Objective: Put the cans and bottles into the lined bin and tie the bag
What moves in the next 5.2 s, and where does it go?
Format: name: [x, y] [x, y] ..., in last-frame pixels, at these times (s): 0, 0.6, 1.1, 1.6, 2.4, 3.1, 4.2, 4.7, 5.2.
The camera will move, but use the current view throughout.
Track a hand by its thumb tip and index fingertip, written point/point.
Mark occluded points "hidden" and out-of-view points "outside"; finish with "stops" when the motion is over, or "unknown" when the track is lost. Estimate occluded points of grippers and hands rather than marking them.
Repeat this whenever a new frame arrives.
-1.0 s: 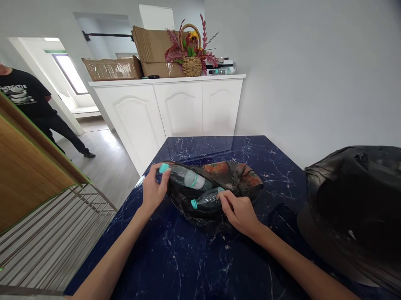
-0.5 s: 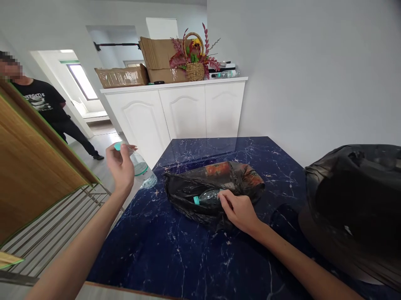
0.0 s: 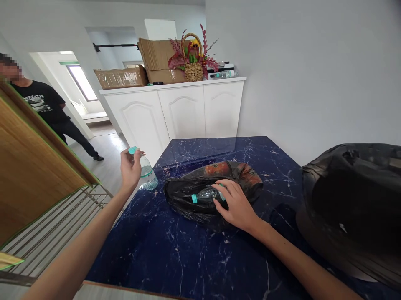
clear water bottle with teal cap: [209, 197] [210, 196] [210, 199] [151, 189] [140, 186] [133, 185] stops
orange soda can: [217, 169] [217, 169] [217, 169] [217, 169] [217, 169] [217, 169] [206, 175] [177, 198] [118, 218]
orange soda can: [249, 176] [249, 176] [249, 176] [249, 176] [249, 176] hidden [232, 177] [232, 180] [230, 181]
left hand: [140, 151]/[136, 151] [130, 164]/[119, 159] [207, 210]/[207, 186] [130, 176]/[133, 168] unknown
right hand: [216, 199]/[211, 187] [215, 200]/[212, 184] [210, 211]/[212, 184] [210, 209]/[209, 184] [214, 204]/[214, 209] [227, 191]/[223, 176] [233, 186]/[236, 172] stops

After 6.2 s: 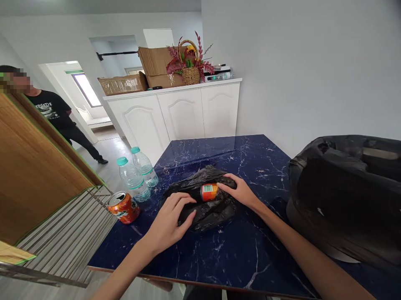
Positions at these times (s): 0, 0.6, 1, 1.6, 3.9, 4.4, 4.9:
orange soda can: [213, 191] [213, 190] [129, 216] [100, 235] [106, 228] stops
loose black plastic bag: [202, 201] [204, 205] [204, 194] [202, 194] [218, 248] [225, 245] [233, 243]
left hand: [193, 211]/[196, 203] [210, 202]/[207, 184] [138, 227]/[143, 217] [124, 234]/[111, 235] [209, 195]/[204, 191] [197, 179]/[197, 184] [213, 205]/[213, 201]
right hand: [219, 184]/[219, 180] [219, 203]/[216, 179] [220, 200]/[218, 178] [219, 199]/[217, 181] unknown

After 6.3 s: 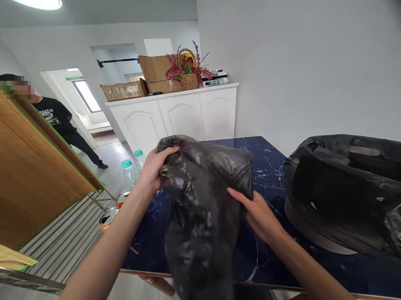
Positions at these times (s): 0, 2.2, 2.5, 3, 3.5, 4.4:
loose black plastic bag: [204, 208] [226, 243] [231, 244] [232, 241] [228, 237] [221, 233]
left hand: [179, 148]/[173, 147] [177, 218]/[179, 207] [186, 231]/[193, 213] [169, 207]/[172, 202] [181, 201]/[170, 203] [194, 228]/[194, 204]
right hand: [229, 189]/[227, 187] [268, 261]/[257, 239] [244, 207]/[247, 193] [252, 200]/[254, 188] [268, 205]/[264, 198] [233, 225]/[239, 205]

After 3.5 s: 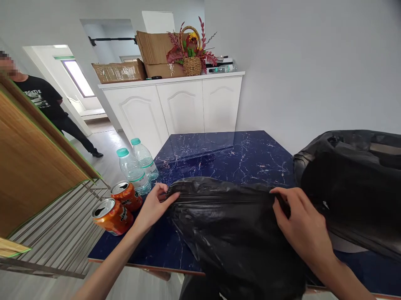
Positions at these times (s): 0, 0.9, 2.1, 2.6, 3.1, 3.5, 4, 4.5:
loose black plastic bag: [232, 233] [222, 228] [215, 225] [231, 216] [233, 206] [214, 208] [209, 209] [213, 207]
left hand: [182, 195]/[169, 196] [194, 222]/[195, 197] [190, 200]/[189, 183] [178, 228]/[181, 225] [192, 223]/[201, 203] [183, 221]/[190, 201] [164, 224]/[163, 210] [175, 204]/[168, 189]
right hand: [276, 201]/[272, 194] [235, 220]/[241, 200] [263, 275]/[233, 256] [284, 202]/[278, 187] [200, 209]/[197, 191] [224, 193]/[219, 180] [229, 188]/[224, 174] [209, 226]/[204, 187]

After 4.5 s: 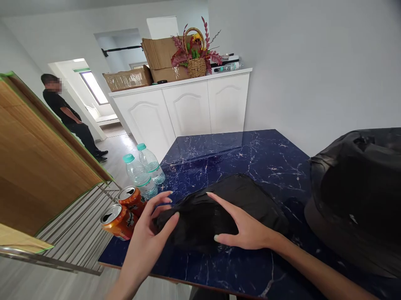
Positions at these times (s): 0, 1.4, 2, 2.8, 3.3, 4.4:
loose black plastic bag: [219, 215] [237, 206] [243, 199] [248, 214] [242, 211] [251, 217]
left hand: [179, 212]/[172, 196] [247, 218]/[251, 201] [228, 209]/[234, 195] [227, 194]/[222, 203] [217, 193]/[220, 177] [237, 257]/[244, 229]
right hand: [215, 235]/[210, 193] [238, 189]/[236, 178] [236, 227]/[227, 207] [281, 227]/[283, 201] [232, 230]/[231, 203] [280, 254]/[269, 224]

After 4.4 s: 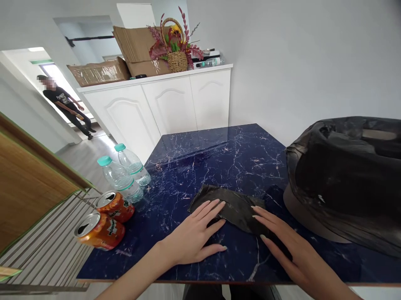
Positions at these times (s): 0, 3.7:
loose black plastic bag: [237, 210] [272, 160]
left hand: [226, 251]/[231, 223] [200, 181]/[201, 173]

